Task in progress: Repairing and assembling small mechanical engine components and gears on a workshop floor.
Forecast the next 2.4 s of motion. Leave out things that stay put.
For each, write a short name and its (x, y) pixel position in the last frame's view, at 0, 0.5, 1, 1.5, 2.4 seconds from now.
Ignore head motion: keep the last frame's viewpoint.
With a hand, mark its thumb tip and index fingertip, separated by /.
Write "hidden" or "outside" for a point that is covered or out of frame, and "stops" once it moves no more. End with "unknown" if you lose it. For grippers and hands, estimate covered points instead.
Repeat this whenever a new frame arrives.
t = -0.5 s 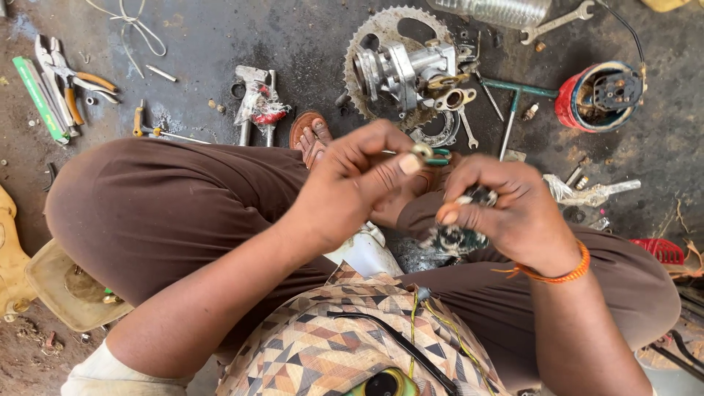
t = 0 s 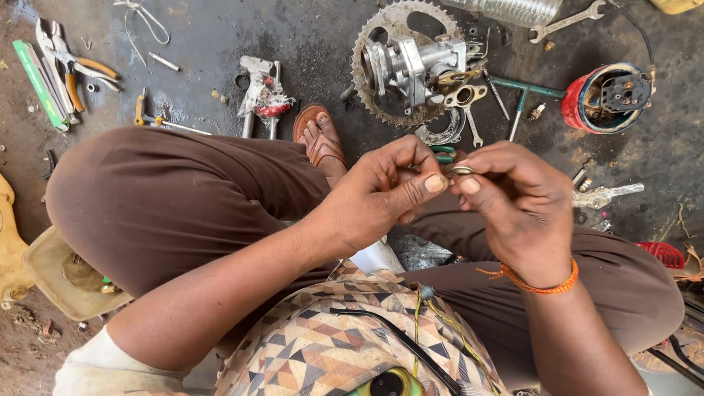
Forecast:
small metal ring washer: (459, 171) (457, 168) (437, 174) (438, 174) (438, 184)
left hand: (439, 179)/(430, 187) (433, 168)/(442, 197) (435, 185)/(462, 160) (437, 187)/(449, 175) (408, 143)/(426, 147)
right hand: (458, 183)/(462, 172) (456, 183)/(467, 172) (449, 179)/(451, 170) (444, 183)/(451, 173) (446, 194)/(443, 184)

